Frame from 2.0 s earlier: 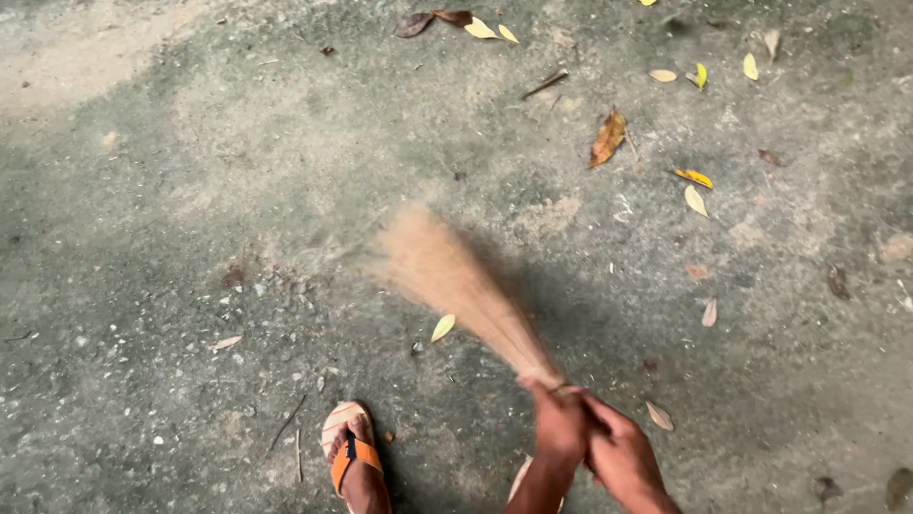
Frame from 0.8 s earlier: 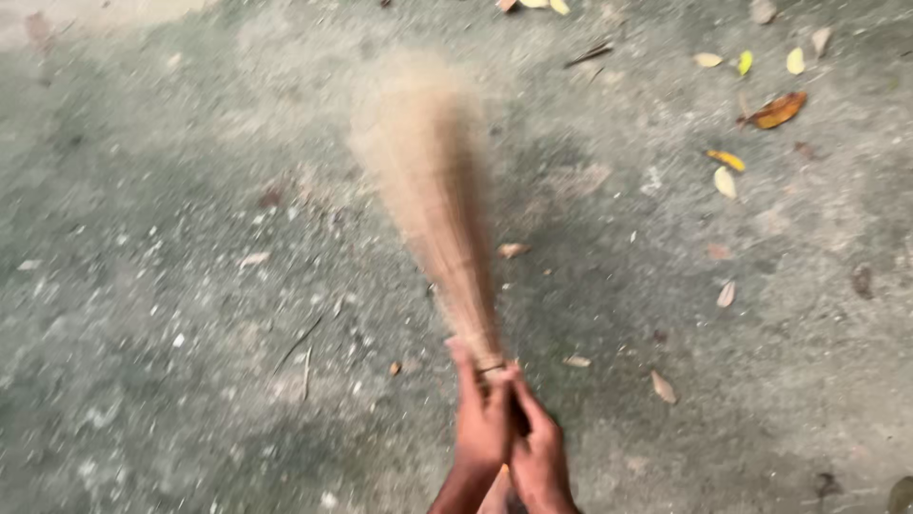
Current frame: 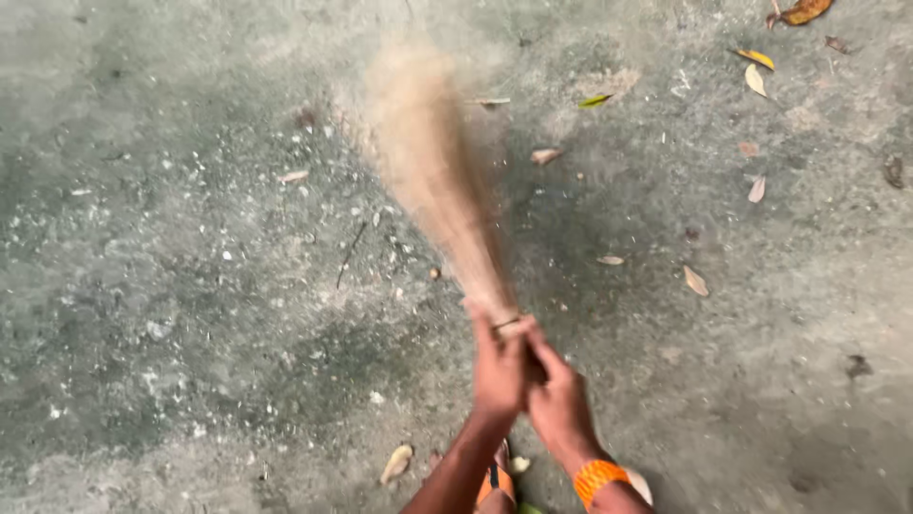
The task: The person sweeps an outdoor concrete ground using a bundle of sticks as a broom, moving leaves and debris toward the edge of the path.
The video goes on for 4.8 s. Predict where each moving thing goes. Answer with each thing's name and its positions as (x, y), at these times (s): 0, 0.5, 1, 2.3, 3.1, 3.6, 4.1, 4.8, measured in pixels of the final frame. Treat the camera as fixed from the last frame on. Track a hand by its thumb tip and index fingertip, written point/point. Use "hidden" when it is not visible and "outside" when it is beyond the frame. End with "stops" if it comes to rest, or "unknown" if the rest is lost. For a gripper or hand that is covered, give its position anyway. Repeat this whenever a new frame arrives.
stick broom: (449, 200) (550, 247) (447, 312) (832, 302) (851, 393) (680, 459) outside outside
left hand: (519, 328)/(470, 300) (575, 354)/(546, 331) (563, 372)/(507, 366) (838, 452)/(758, 382) outside/(758, 480) outside outside outside
right hand: (526, 353)/(534, 317) (569, 372)/(571, 359) (595, 400)/(580, 369) (832, 483)/(853, 457) outside outside outside outside

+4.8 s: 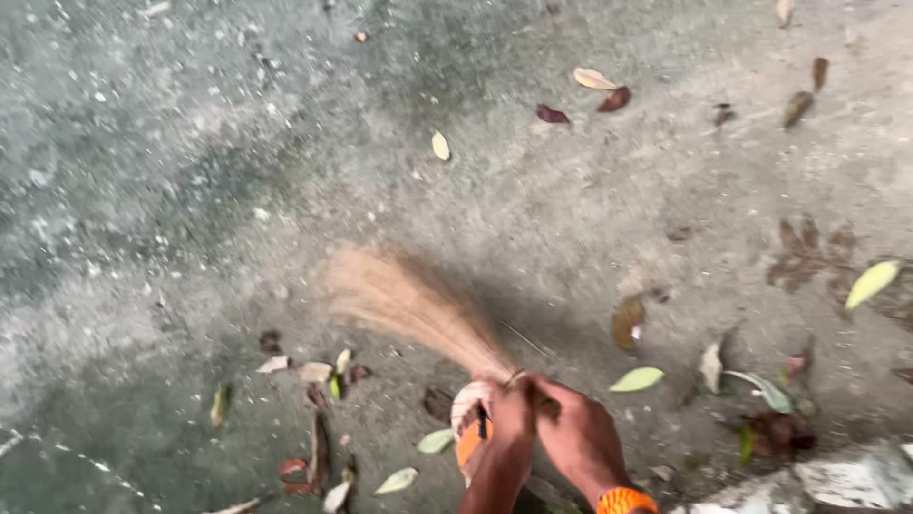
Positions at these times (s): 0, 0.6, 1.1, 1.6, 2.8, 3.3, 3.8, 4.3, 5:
stick broom: (425, 314) (565, 335) (558, 401) (502, 428) (409, 423) (334, 464) (396, 441) (537, 409) (461, 455)
left hand: (526, 377)/(526, 379) (620, 427)/(577, 396) (648, 489)/(626, 474) outside outside/(413, 506) outside/(391, 499) outside/(457, 513) outside/(549, 504) outside
right hand: (532, 417)/(524, 392) (637, 467)/(637, 449) outside/(674, 497) outside outside outside outside outside outside

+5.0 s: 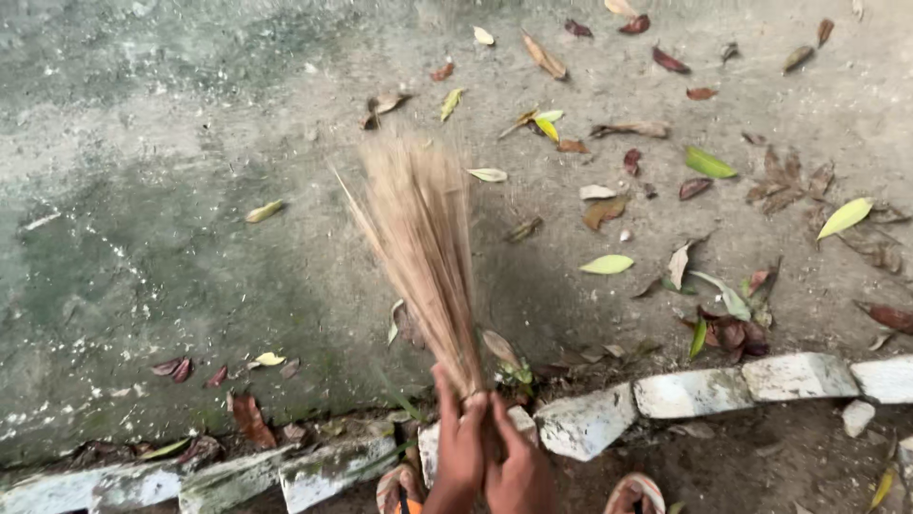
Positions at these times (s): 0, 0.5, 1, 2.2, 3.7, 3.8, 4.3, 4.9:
stick broom: (431, 271) (363, 342) (260, 424) (152, 388) (374, 341) (426, 301) (474, 381) (526, 348)
left hand: (480, 399)/(443, 366) (436, 424)/(403, 418) (354, 435)/(339, 433) (268, 423)/(238, 436) (474, 395)/(433, 389) (519, 390)/(483, 376) (598, 409)/(572, 400) (676, 415)/(608, 399)
right hand: (484, 431)/(500, 396) (433, 452)/(445, 427) (342, 468)/(357, 438) (256, 448)/(267, 413) (473, 426)/(462, 401) (516, 409)/(513, 393) (617, 456)/(595, 420) (685, 439)/(663, 401)

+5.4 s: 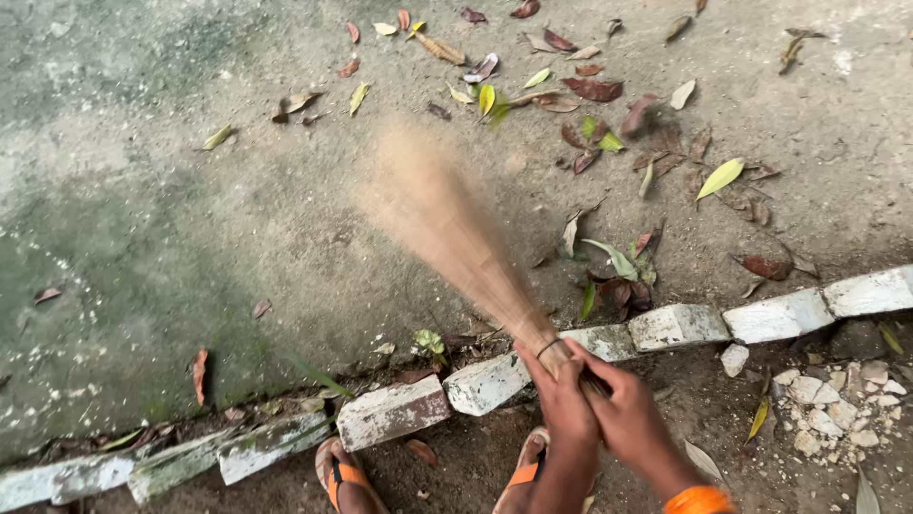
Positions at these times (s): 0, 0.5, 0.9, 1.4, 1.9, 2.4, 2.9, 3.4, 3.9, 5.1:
stick broom: (464, 250) (505, 176) (282, 346) (251, 225) (246, 371) (225, 290) (384, 199) (463, 237) (485, 242) (719, 140)
left hand: (580, 354)/(522, 331) (618, 279)/(574, 259) (338, 324)/(346, 330) (334, 268)/(305, 290) (341, 372)/(358, 371) (336, 358)/(305, 351) (437, 285)/(412, 267) (539, 295)/(521, 287) (587, 312)/(534, 309) (841, 227)/(763, 217)
right hand: (583, 366)/(583, 337) (623, 297)/(629, 251) (362, 364)/(346, 295) (355, 374)/(382, 313) (315, 416)/(320, 386) (330, 395)/(345, 352) (423, 304)/(437, 282) (533, 317)/(537, 298) (603, 333)/(602, 295) (844, 267)/(819, 237)

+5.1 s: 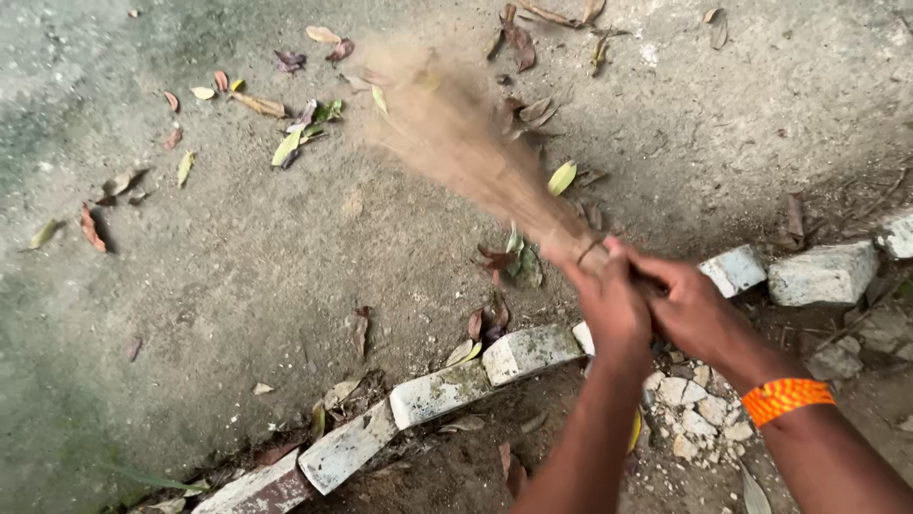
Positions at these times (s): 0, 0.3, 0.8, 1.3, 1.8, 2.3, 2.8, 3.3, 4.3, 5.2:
stick broom: (485, 168) (526, 319) (525, 148) (569, 186) (407, 203) (470, 124) (451, 145) (225, 206) (416, 126) (606, 163)
left hand: (611, 241)/(560, 235) (643, 287)/(631, 305) (673, 242)/(591, 246) (621, 297)/(569, 269) (515, 259)/(458, 266) (514, 260)/(471, 230) (507, 237)/(474, 222) (352, 224)/(312, 246) (502, 187)/(462, 185) (728, 232)/(663, 238)
right hand: (617, 284)/(602, 252) (683, 328)/(651, 311) (679, 270)/(669, 226) (609, 312)/(620, 290) (523, 279)/(524, 258) (503, 290)/(520, 252) (483, 254)/(494, 244) (359, 239)/(352, 219) (504, 199)/(502, 194) (729, 262)/(716, 249)

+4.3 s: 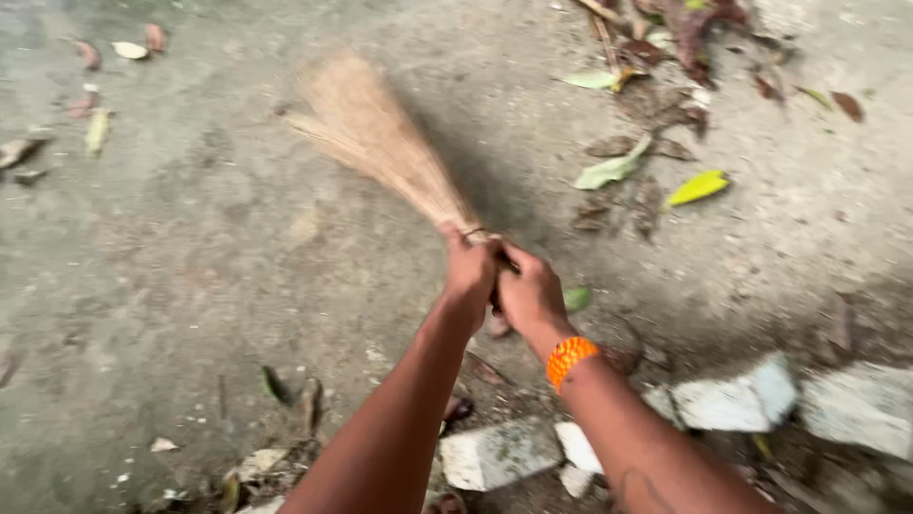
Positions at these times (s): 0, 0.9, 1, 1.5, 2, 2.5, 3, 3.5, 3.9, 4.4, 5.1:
stick broom: (397, 154) (625, 231) (729, 194) (607, 400) (758, 164) (831, 158) (602, 347) (380, 231) (400, 307) (313, 357) (485, 159)
left hand: (495, 246)/(447, 229) (764, 349)/(680, 333) (830, 321)/(736, 277) (756, 425)/(775, 379) outside/(866, 308) outside/(838, 302) (782, 335)/(694, 378) (681, 249)/(576, 315) (562, 329)/(498, 361) (471, 350)/(425, 377) (659, 232)/(566, 242)
right hand: (495, 265)/(494, 253) (755, 379)/(739, 354) (793, 355)/(783, 327) (848, 425)/(807, 400) outside outside (823, 374)/(777, 337) (698, 283)/(654, 253) (581, 352)/(567, 332) (489, 385)/(466, 355) (668, 263)/(641, 237)

